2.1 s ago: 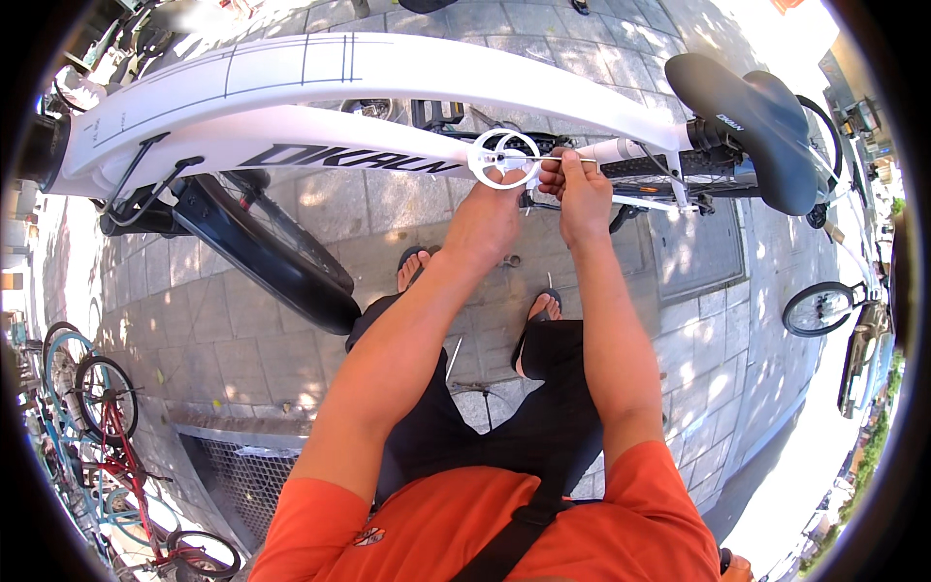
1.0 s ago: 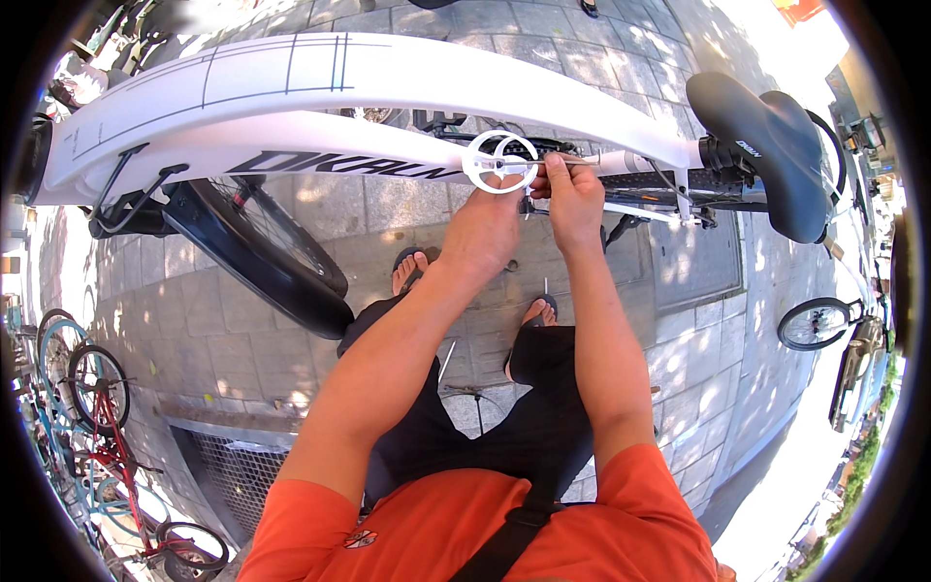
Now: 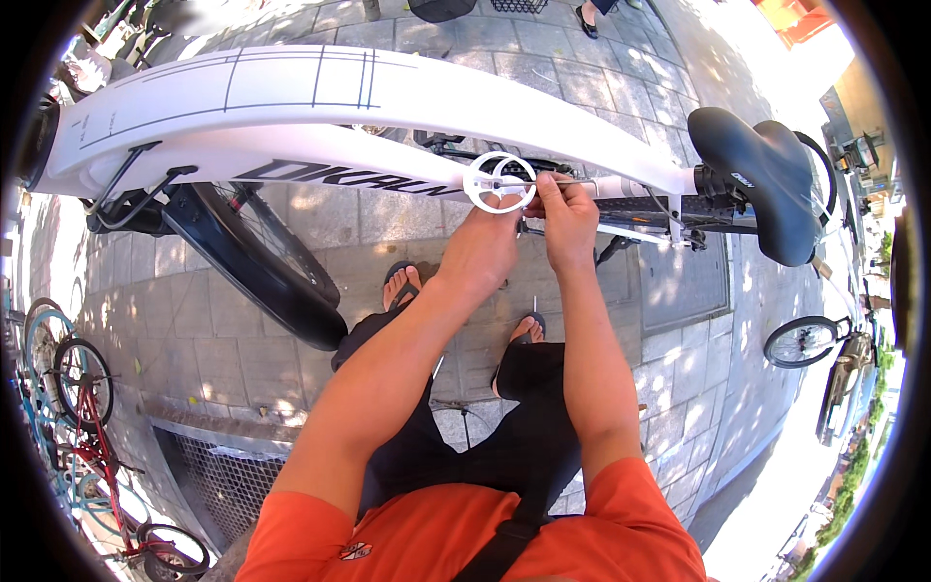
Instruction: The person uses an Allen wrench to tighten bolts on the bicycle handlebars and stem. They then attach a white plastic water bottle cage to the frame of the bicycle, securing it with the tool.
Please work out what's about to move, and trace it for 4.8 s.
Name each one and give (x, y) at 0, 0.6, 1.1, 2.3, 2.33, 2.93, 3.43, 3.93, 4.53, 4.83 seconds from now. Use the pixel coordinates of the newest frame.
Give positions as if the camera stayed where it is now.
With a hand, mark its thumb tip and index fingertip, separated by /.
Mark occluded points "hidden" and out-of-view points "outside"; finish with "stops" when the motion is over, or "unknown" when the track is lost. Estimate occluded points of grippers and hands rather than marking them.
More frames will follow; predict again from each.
white plastic bottle cage: (500, 182) (498, 181) (495, 181) (492, 167) (491, 165) (487, 167) (485, 164) (488, 175) (480, 168) (480, 168)
silver Allen wrench: (556, 182) (554, 183) (555, 184) (556, 179) (556, 180) (577, 186) (493, 212) (549, 175) (513, 165) (514, 164)
left hand: (511, 223)/(518, 202) (513, 218)/(518, 199) (509, 219)/(513, 200) (512, 207)/(502, 189) (512, 203)/(500, 187) (505, 201)/(517, 195) (481, 188)/(507, 181) (469, 178)/(498, 197) (453, 179)/(473, 200) (453, 180)/(472, 205)
right hand: (546, 176)/(539, 176) (541, 176)/(536, 182) (539, 169)/(533, 181) (535, 169)/(530, 188) (535, 169)/(530, 188) (559, 181)/(548, 179) (498, 227)/(499, 209) (520, 183)/(515, 185) (481, 173)/(478, 179) (479, 172)/(472, 175)

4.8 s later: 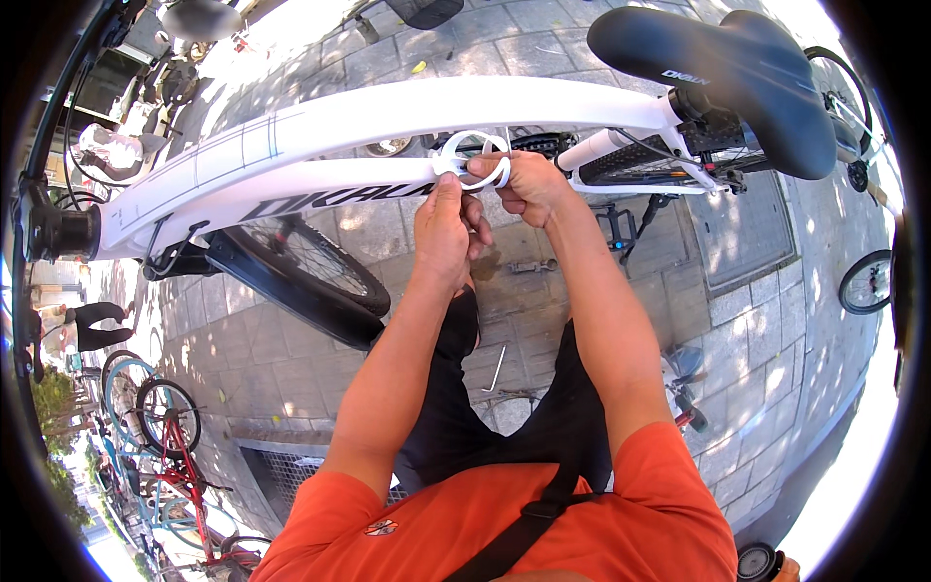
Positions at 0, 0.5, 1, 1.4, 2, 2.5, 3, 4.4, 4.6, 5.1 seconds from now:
silver Allen wrench: (508, 145) (508, 145) (508, 147) (517, 155) (529, 168) (532, 147) (524, 151) (535, 149) stops
left hand: (447, 176)/(472, 195) (450, 176)/(473, 199) (449, 178)/(473, 202) (447, 178)/(472, 199) (450, 176)/(477, 193) (450, 176)/(477, 188) (450, 177)/(478, 188) (488, 165)/(493, 160) stops
right hand: (473, 163)/(472, 167) (473, 165)/(478, 167) (469, 166)/(486, 172) (470, 165)/(485, 172) (521, 147)/(518, 155) (538, 144)/(527, 146) (524, 146)/(514, 151) (529, 144)/(518, 145) (532, 146)/(520, 146) (533, 141)/(528, 147)

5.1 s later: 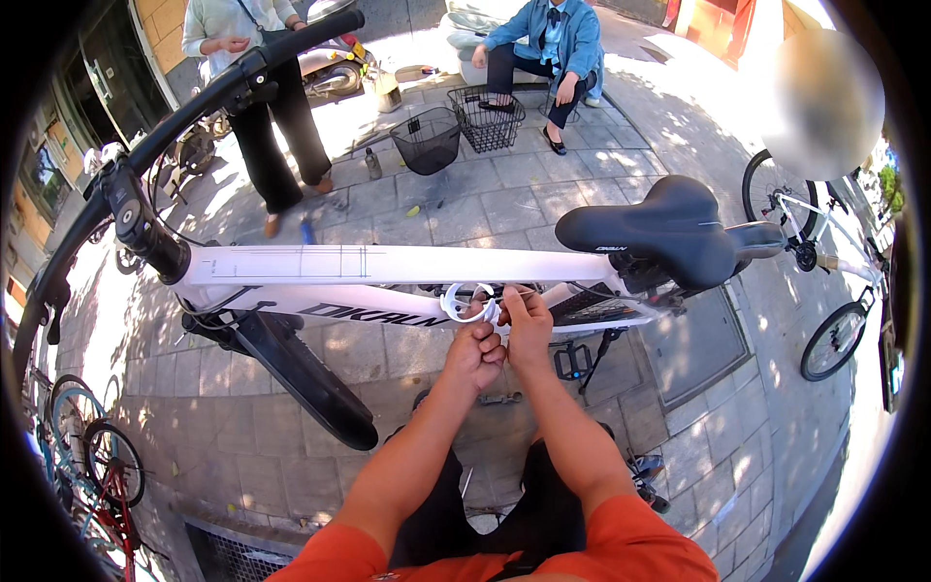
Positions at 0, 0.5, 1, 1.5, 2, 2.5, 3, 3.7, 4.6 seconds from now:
left hand: (475, 306)/(480, 300) (478, 307)/(484, 301) (478, 308)/(483, 300) (480, 311)/(482, 304) (479, 311)/(481, 304) (476, 309)/(479, 306) (475, 309)/(477, 311) (473, 307)/(477, 313) (504, 313)/(515, 311)
right hand: (512, 291)/(507, 295) (512, 289)/(508, 304) (510, 288)/(509, 304) (544, 285)/(536, 288) (535, 284)/(533, 304) (531, 282)/(536, 302) (533, 286)/(527, 290) (542, 289)/(519, 288) (542, 289)/(531, 288)

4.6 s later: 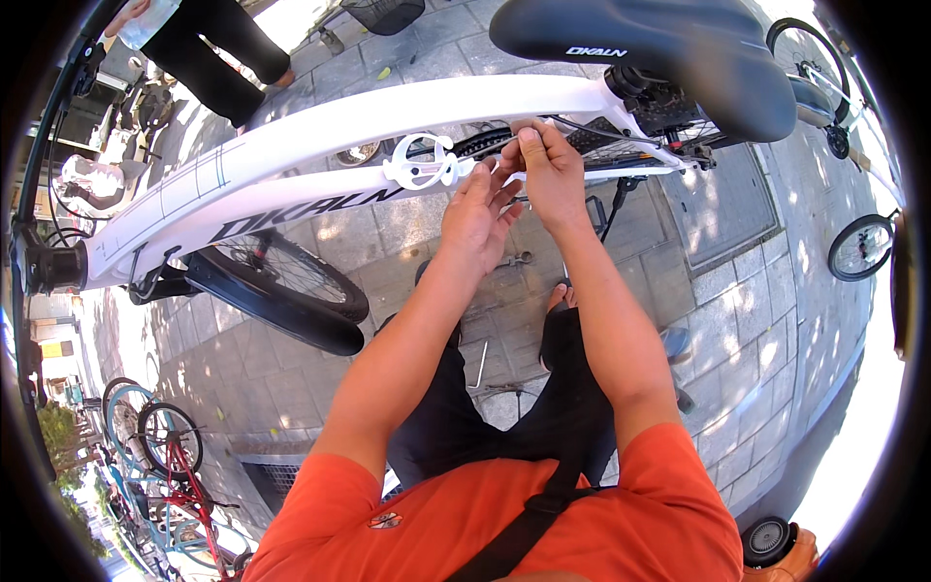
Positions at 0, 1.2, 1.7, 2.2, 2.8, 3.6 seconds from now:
silver Allen wrench: (502, 151) (511, 150) (506, 151) (510, 151) (524, 155) (518, 146)
left hand: (483, 166)/(500, 162) (483, 152)/(496, 149) (488, 152)/(502, 153) (489, 151)/(503, 153) stops
right hand: (526, 131)/(513, 131) (532, 148)/(525, 131) (528, 139)/(512, 144) (528, 128)/(519, 139) (544, 133)/(543, 161) (537, 139)/(539, 126)

